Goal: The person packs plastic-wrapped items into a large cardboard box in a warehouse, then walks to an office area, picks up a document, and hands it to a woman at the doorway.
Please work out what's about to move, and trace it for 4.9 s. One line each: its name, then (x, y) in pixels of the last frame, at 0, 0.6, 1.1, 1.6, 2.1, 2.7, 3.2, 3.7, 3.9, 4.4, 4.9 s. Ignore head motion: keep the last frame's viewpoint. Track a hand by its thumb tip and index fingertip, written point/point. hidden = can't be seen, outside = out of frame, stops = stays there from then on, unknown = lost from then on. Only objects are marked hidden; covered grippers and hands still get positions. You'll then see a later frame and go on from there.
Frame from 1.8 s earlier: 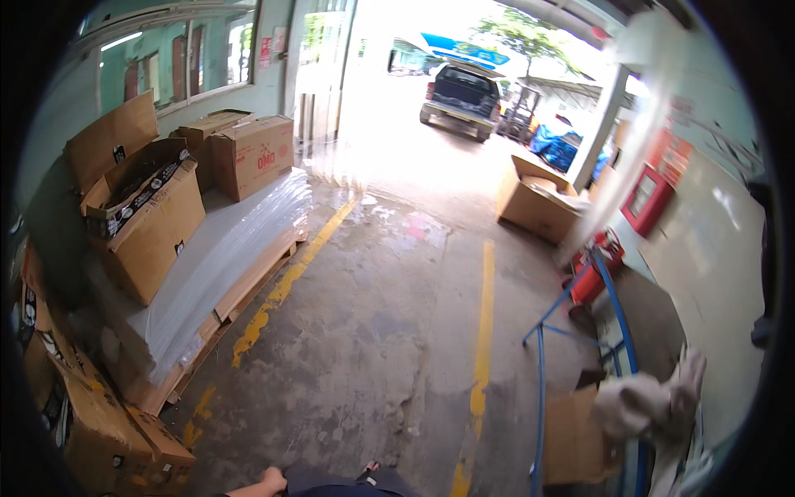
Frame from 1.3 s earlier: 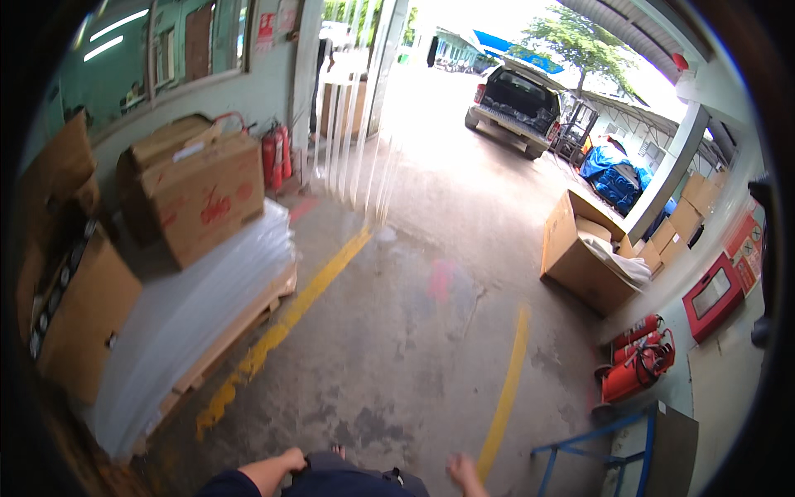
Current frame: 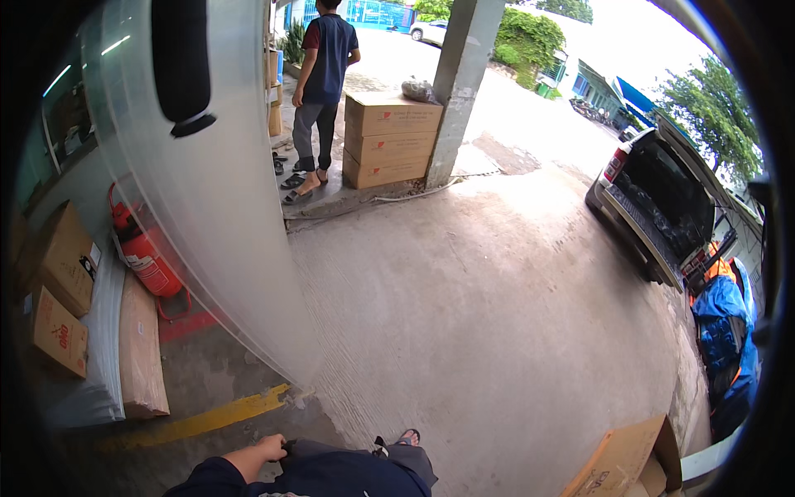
left hand: (285, 452)/(284, 446) (352, 307)/(357, 305) (361, 233)/(353, 235) (331, 203)/(332, 211) (300, 161)/(300, 168) (294, 154)/(297, 157) (288, 152)/(291, 156) (279, 159)/(281, 164) (262, 146)/(264, 151) (241, 123)/(233, 132) (212, 146)/(213, 155)
right hand: outside (491, 260)/(490, 263) (435, 212)/(435, 219) (383, 161)/(379, 159) (341, 132)/(335, 136) (308, 121)/(311, 124) (287, 133)/(288, 138) (280, 132)/(283, 138) (276, 123)/(282, 126) (257, 111)/(257, 115) (247, 111)/(249, 111)

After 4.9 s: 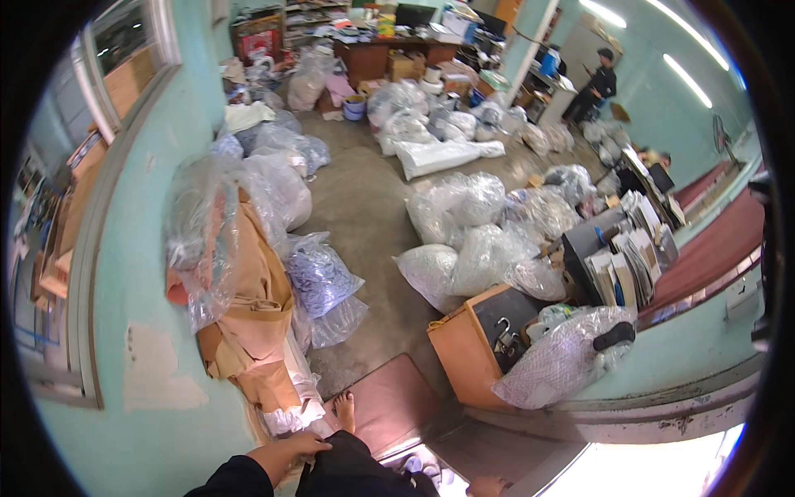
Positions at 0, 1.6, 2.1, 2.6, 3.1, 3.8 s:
left hand: (331, 449)/(321, 446) (364, 173)/(363, 178) (443, 123)/(439, 127) (506, 121)/(504, 123) (547, 118)/(546, 120) (580, 121)/(579, 122)
right hand: (466, 486)/(476, 480) (461, 235)/(454, 242) (496, 147)/(497, 154) (557, 169)/(557, 174) (579, 157)/(577, 160) (603, 148)/(602, 152)

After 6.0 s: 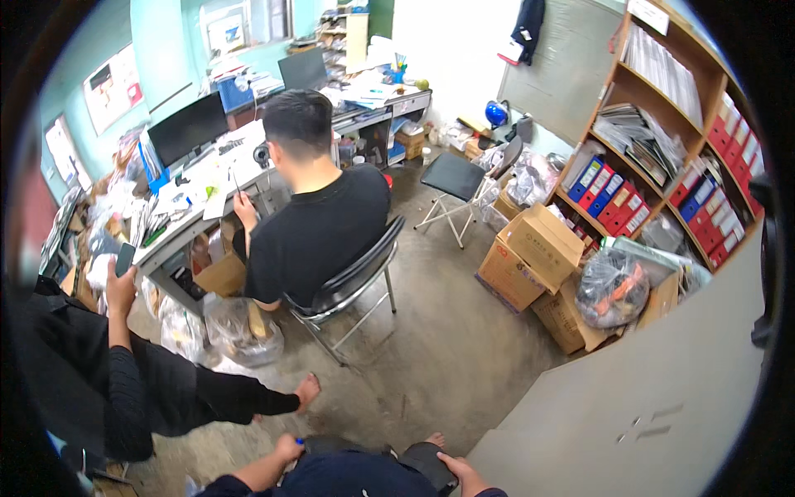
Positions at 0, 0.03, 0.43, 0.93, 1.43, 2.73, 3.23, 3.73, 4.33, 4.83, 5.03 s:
pink paper document: hidden hidden hidden hidden hidden (351, 96) (476, 221) (466, 363) outside outside outside
blue and white ballpoint pen: hidden hidden hidden hidden hidden (365, 103) (493, 194) (380, 363) (207, 487) outside (105, 474)
left hand: (304, 445)/(296, 446) (317, 441)/(308, 440) (402, 359)/(394, 357) (440, 211)/(432, 210) (405, 182)/(396, 185) (411, 167)/(406, 173) (493, 230)/(485, 239) (467, 379)/(456, 384) outside outside outside
right hand: (424, 461)/(434, 462) (439, 456)/(439, 461) (490, 394)/(492, 399) (497, 254)/(500, 260) (408, 129)/(409, 131) (369, 104)/(365, 104) (484, 194)/(486, 201) (397, 366)/(390, 382) outside outside (118, 491)/(122, 493)

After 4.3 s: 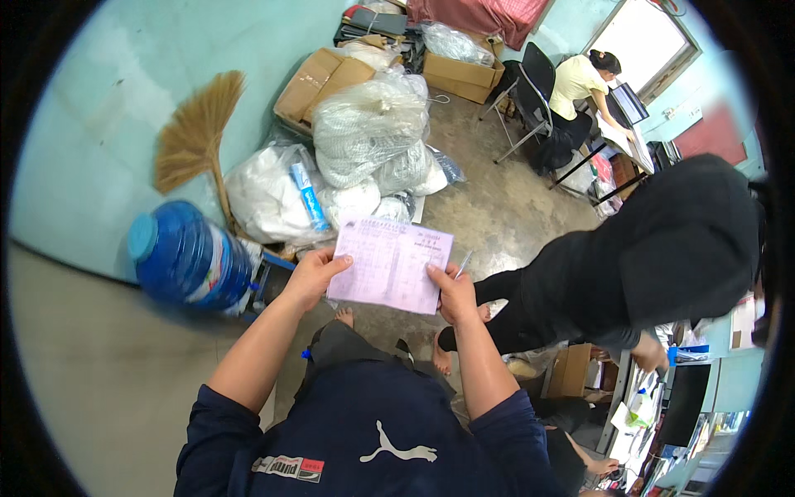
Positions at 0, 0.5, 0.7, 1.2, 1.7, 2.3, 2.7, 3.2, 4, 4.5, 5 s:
pink paper document: (390, 266) (430, 139) (476, 109) (583, 115) (640, 186) (669, 219) (694, 254) (701, 268) (709, 272) (713, 257) (706, 236)
blue and white ballpoint pen: (460, 270) (481, 138) (521, 115) (614, 141) (653, 213) (653, 278) (642, 308) (694, 312) hidden hidden (712, 263)
left hand: (348, 261)/(354, 258) (402, 138)/(407, 147) (452, 106)/(454, 113) (567, 102)/(568, 107) (634, 171)/(632, 176) (667, 208)/(664, 209) (693, 244)/(691, 246) (700, 258)/(698, 259) (708, 266)/(706, 267) (712, 253)/(711, 255) (706, 236)/(705, 236)
right hand: (430, 270)/(425, 268) (459, 139)/(455, 140) (500, 113)/(496, 115) (602, 132)/(598, 132) (648, 202)/(646, 202) (650, 272)/(648, 272) (640, 301)/(638, 301) (692, 307)/(690, 309) (703, 320)/(703, 321) (697, 307)/(695, 310) (712, 260)/(710, 261)

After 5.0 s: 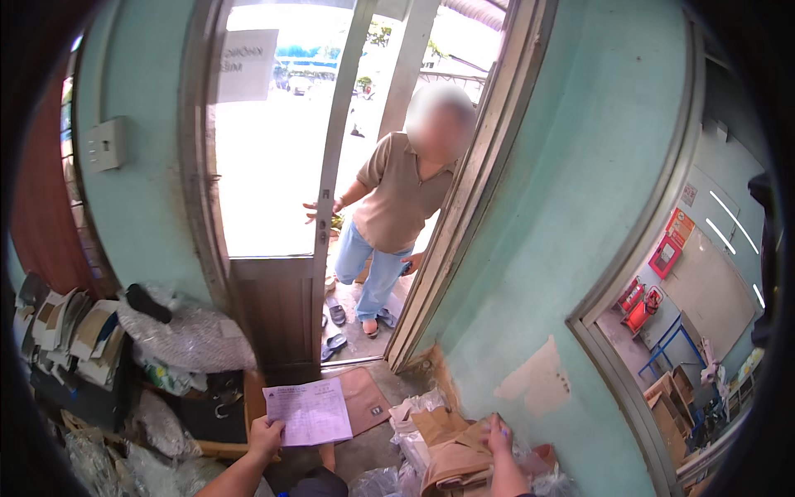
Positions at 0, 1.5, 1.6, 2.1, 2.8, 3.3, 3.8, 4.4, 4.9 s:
pink paper document: (307, 413) (355, 294) (351, 296) (330, 286) (326, 288) (322, 294) (317, 297) (333, 268) (345, 258)
blue and white ballpoint pen: (502, 429) (395, 300) (393, 299) (393, 290) (398, 278) (399, 276) (390, 287) (371, 287) (382, 305)
metal sliding door with glass pane: (278, 242) (236, 247) (230, 241) (226, 249) (229, 257) (224, 253) (220, 253) hidden hidden
left hand: (282, 425)/(286, 428) (339, 292)/(336, 295) (332, 293)/(330, 295) (316, 285)/(313, 287) (311, 285)/(309, 288) (306, 289)/(305, 292) (302, 293)/(301, 296) (322, 265)/(321, 267) (332, 247)/(336, 250)
right hand: (490, 424)/(483, 429) (387, 301)/(390, 305) (385, 302)/(387, 307) (386, 289)/(390, 294) (391, 277)/(393, 279) (393, 274)/(395, 277) (388, 286)/(390, 289) (379, 289)/(380, 293) (379, 297)/(383, 307)

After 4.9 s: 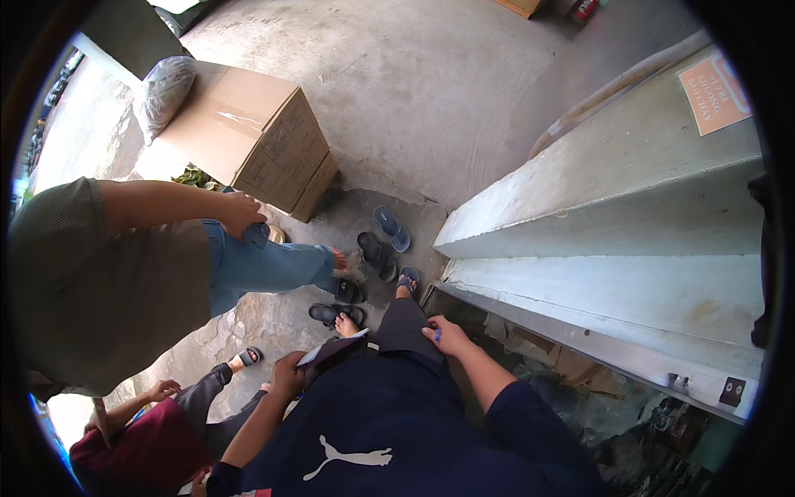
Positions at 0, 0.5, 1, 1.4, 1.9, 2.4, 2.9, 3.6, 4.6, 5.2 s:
pink paper document: (333, 349) (327, 209) (365, 186) (400, 99) (310, 100) (354, 82) (383, 49) (415, 10) stops
left hand: (306, 366)/(310, 356) (309, 221)/(309, 220) (340, 190)/(341, 188) (361, 105)/(365, 102) (299, 106)/(301, 109) (357, 87)/(354, 91) (380, 49)/(378, 54) (414, 14)/(417, 17) (413, 13)/(412, 18) (413, 15)/(411, 20)
right hand: (425, 331)/(433, 324) (435, 418)/(439, 423) (457, 319)/(459, 327) (461, 212)/(464, 224) (471, 95)/(477, 110) (495, 72)/(502, 81) (487, 34)/(491, 42) outside outside/(455, 2) outside

